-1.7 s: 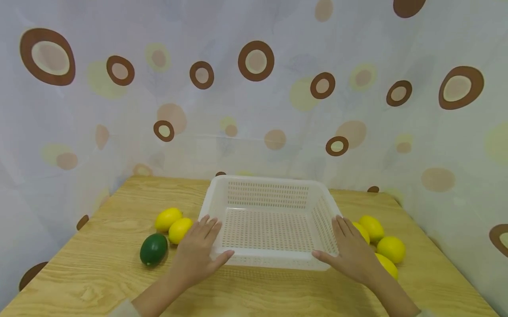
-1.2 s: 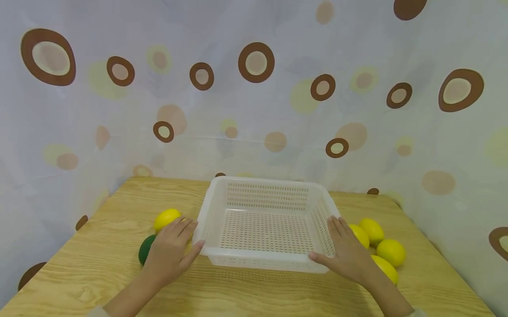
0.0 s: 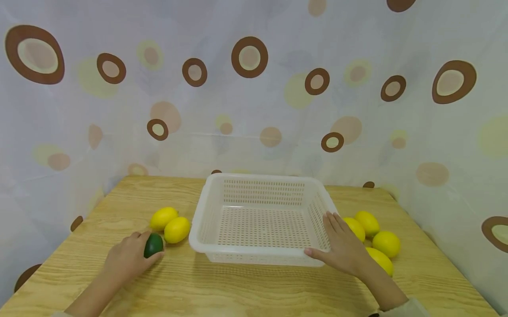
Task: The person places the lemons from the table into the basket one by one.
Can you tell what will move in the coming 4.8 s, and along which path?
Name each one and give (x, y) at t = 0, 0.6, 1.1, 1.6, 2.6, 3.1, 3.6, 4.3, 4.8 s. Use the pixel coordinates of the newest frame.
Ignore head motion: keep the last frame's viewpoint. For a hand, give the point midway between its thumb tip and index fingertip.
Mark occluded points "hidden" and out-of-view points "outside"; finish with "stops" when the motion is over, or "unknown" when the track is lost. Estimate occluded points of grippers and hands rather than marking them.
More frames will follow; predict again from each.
green lemon: (151, 246) (151, 245) (150, 245) (149, 244) (155, 229) (160, 220) (167, 212) (178, 204) (191, 203)
left hand: (168, 241) (166, 241) (164, 241) (162, 239) (167, 227) (172, 219) (178, 211) (189, 203) (201, 202)

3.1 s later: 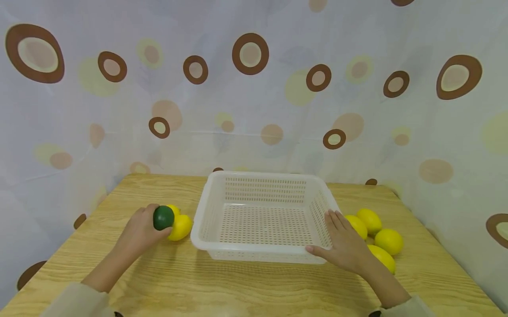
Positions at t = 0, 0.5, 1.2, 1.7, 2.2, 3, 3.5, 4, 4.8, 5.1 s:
green lemon: (162, 217) (168, 210) (179, 202) (192, 201) (201, 202) (215, 208) (222, 211) (227, 217) (231, 227) (230, 230)
left hand: (174, 217) (180, 209) (190, 201) (203, 200) (212, 202) (225, 206) (233, 212) (238, 217) (240, 227) (239, 229)

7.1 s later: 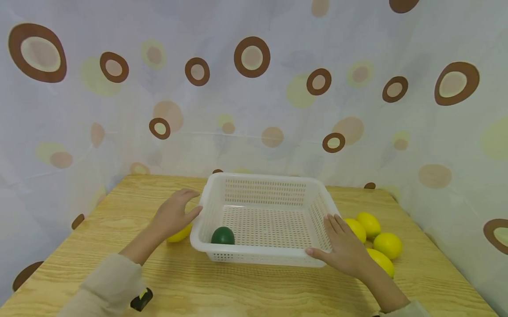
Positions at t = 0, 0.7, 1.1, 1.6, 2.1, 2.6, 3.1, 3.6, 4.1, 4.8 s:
yellow lemon: (179, 230) (179, 230) (179, 230) (180, 228) (180, 228) (181, 228) (182, 228) (182, 229) (183, 224) (186, 214)
left hand: (208, 200) (195, 210) (195, 219) (194, 224) (192, 228) (192, 229) (194, 230) (195, 229) (199, 224) (198, 213)

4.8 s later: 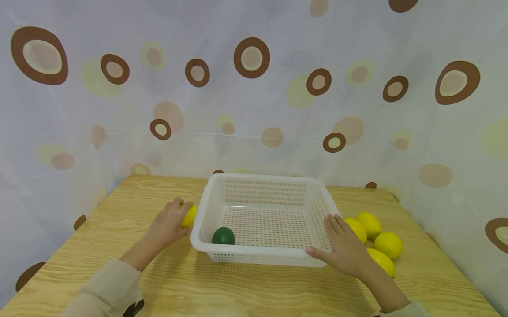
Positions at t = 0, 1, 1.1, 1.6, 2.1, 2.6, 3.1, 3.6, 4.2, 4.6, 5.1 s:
yellow lemon: (187, 215) (188, 204) (188, 202) (190, 198) (196, 194) (204, 193) (212, 195) (222, 203) (223, 210) (227, 214) (280, 218)
left hand: (199, 213) (197, 203) (197, 202) (201, 197) (207, 194) (215, 193) (224, 194) (233, 203) (235, 211) (233, 211) (232, 206)

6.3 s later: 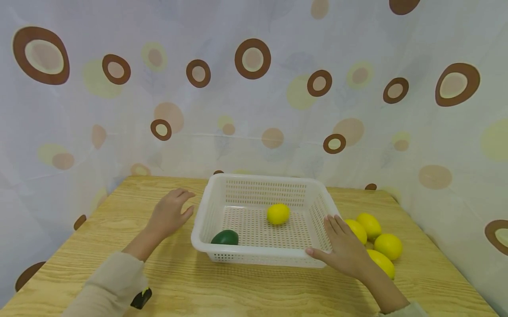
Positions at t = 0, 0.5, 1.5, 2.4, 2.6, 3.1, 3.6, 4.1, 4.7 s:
yellow lemon: (167, 221) (167, 221) (170, 219) (170, 219) (170, 219) (170, 220) (170, 220) (171, 216) (176, 208)
left hand: (202, 199) (196, 205) (187, 213) (183, 217) (183, 217) (183, 217) (183, 218) (183, 214) (188, 205)

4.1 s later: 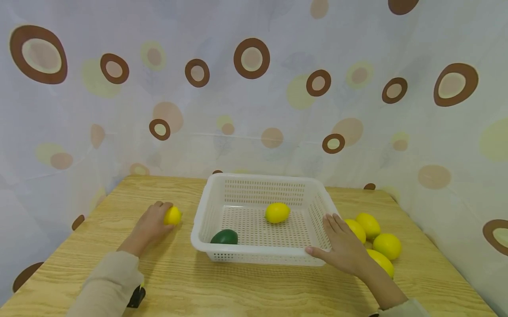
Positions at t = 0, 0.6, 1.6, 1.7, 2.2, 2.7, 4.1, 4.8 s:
yellow lemon: (170, 216) (175, 207) (183, 195) (185, 194) (188, 190) (194, 187) (219, 188) (229, 200)
left hand: (182, 214) (187, 205) (195, 193) (196, 192) (200, 188) (205, 186) (230, 188) (239, 200)

